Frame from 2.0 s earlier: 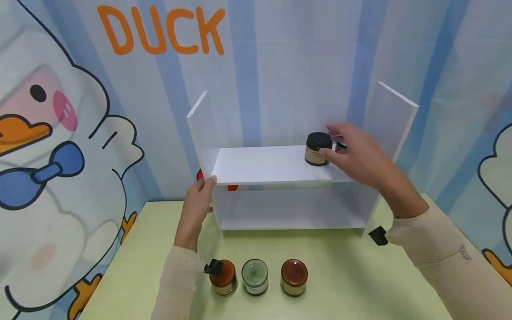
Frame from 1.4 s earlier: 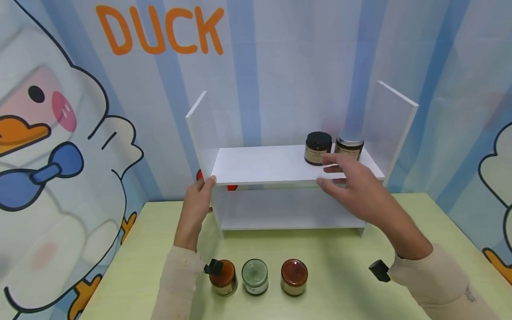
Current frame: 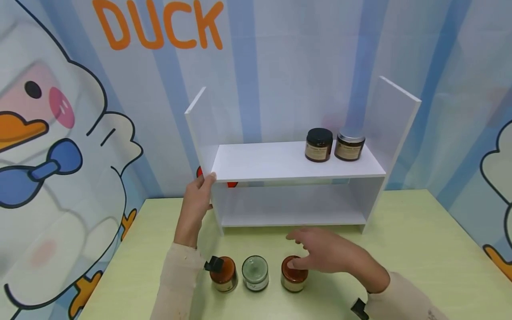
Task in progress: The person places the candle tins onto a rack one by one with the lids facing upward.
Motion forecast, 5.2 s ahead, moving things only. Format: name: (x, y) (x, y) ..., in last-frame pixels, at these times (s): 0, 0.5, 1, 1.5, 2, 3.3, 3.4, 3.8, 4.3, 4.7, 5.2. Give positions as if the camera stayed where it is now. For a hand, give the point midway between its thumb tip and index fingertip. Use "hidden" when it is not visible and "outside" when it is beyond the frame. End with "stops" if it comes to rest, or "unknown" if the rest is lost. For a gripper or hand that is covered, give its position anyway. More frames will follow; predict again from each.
right hand: (285, 244) (280, 264) (280, 267) (287, 270) stops

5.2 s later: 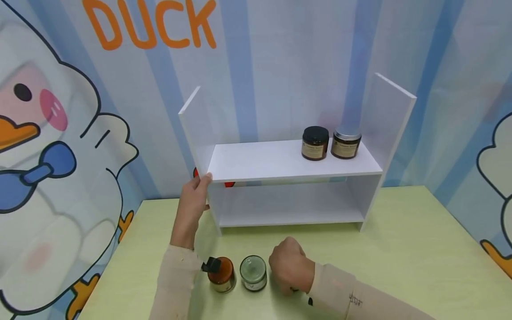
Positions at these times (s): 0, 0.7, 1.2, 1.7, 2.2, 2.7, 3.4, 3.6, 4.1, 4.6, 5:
right hand: (289, 269) (289, 270) (291, 268) (292, 269) (289, 268) (287, 267) (284, 263) (283, 262) (283, 260) (280, 258) (280, 255)

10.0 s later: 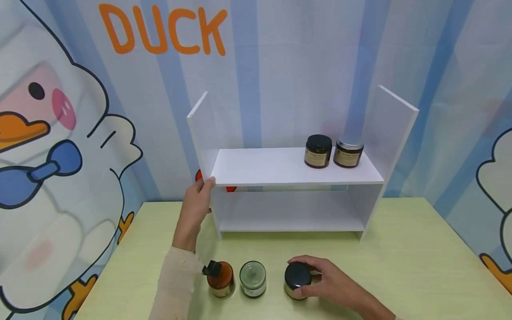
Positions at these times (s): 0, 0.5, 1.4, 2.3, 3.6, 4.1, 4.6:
amber candle jar with black lid: (298, 280) (299, 278) (300, 265) (299, 250) (307, 234) (306, 222) (304, 207)
right hand: (288, 266) (288, 261) (289, 249) (290, 236) (295, 217) (294, 208) (293, 195)

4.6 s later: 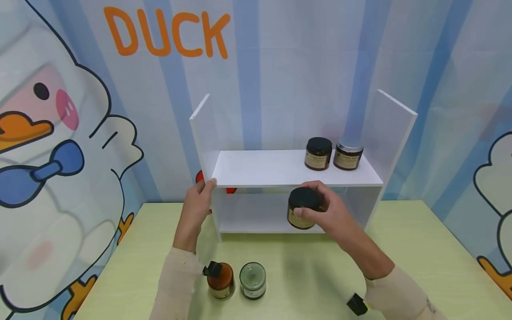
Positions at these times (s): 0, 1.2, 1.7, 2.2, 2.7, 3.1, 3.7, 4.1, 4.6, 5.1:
amber candle jar with black lid: (304, 208) (302, 184) (302, 181) (300, 177) (297, 174) (295, 172) (292, 169) (292, 168) (290, 166) (289, 163)
right hand: (293, 196) (293, 173) (293, 170) (291, 167) (290, 163) (288, 162) (283, 161) (281, 161) (278, 159) (277, 156)

